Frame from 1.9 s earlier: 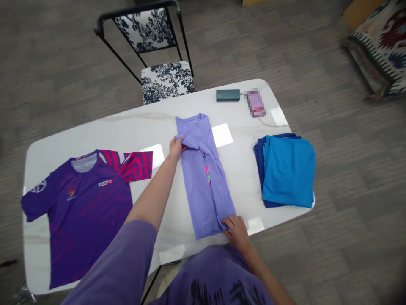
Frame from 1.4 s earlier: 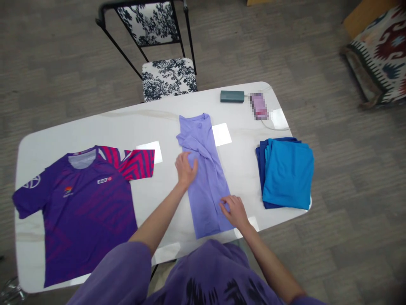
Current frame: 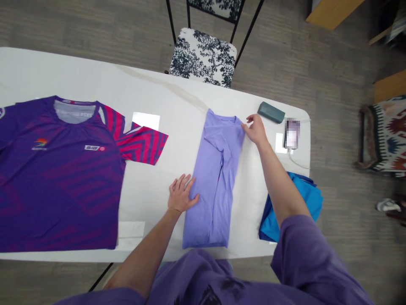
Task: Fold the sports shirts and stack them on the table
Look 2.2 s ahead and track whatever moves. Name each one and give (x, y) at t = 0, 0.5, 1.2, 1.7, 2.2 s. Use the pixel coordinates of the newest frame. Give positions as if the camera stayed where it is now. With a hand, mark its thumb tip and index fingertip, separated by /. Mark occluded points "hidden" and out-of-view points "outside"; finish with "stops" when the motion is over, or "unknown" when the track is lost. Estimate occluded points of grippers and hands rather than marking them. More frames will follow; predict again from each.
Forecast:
left hand: (196, 194)/(196, 178) (195, 174)/(193, 163) (214, 149)/(214, 146) (223, 145)/(224, 143) (222, 144)/(222, 140)
right hand: (243, 126)/(246, 124) (228, 158)/(229, 158) (224, 164)/(233, 152) (224, 165)/(233, 153) (228, 164)/(229, 156)

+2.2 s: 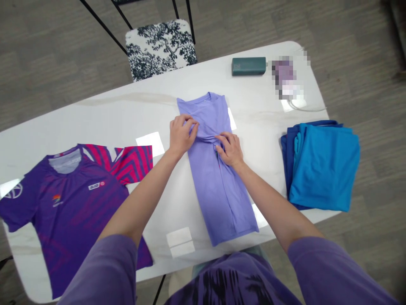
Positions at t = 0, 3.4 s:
lavender T-shirt: (215, 169) (213, 199)
left hand: (197, 128)/(199, 124) (203, 242)/(195, 242)
right hand: (216, 147)/(215, 137) (241, 234)/(245, 232)

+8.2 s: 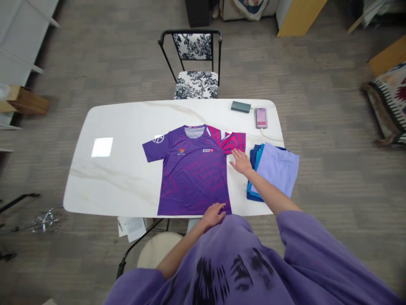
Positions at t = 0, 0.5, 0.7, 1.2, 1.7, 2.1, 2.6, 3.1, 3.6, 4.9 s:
purple jersey with pink-striped sleeve: (194, 169) (196, 171) (196, 171) (192, 171) (194, 169) (196, 168) (202, 171) (203, 172) (205, 174) (208, 173)
right hand: (231, 163)/(233, 152) (195, 203)/(198, 190) (194, 197)/(203, 188) (158, 208)/(164, 208) (153, 213)/(155, 211) (165, 216)/(164, 214) (191, 218)/(193, 216) (219, 198)/(223, 196) (228, 190)/(230, 191) (233, 193)/(235, 194)

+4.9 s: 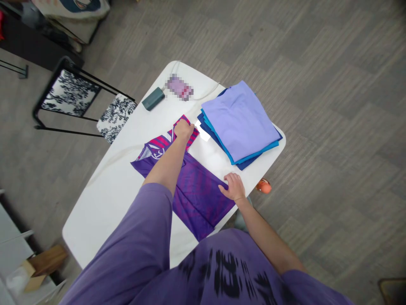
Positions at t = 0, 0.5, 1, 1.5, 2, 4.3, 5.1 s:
purple jersey with pink-striped sleeve: (190, 185) (189, 192) (172, 198) (166, 201) (171, 193) (166, 266) (162, 189)
left hand: (194, 126)/(189, 124) (165, 130)/(170, 132) (134, 172)/(137, 173) (138, 176)/(134, 173) (156, 144)/(154, 147) unknown
right hand: (219, 185)/(224, 182) (235, 204)/(236, 203) (210, 236)/(207, 237) (202, 230)/(202, 224) (214, 216)/(217, 217) (217, 298)/(219, 280) (159, 180)/(153, 170)

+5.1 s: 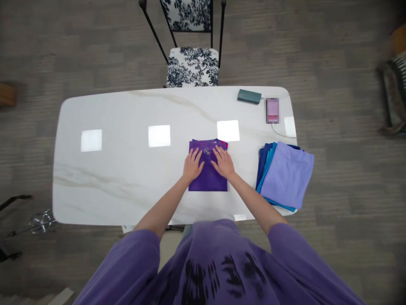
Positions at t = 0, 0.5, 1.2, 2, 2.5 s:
purple jersey with pink-striped sleeve: (208, 167) (208, 165) (219, 226) (312, 185) (309, 179)
left hand: (202, 162)/(200, 151) (197, 154)/(188, 151) (198, 228)/(195, 212) (282, 167)/(269, 163) (234, 201)/(223, 194)
right hand: (214, 160)/(215, 149) (223, 154)/(228, 152) (244, 238)/(245, 229) (333, 181)/(342, 172) (299, 171)/(303, 159)

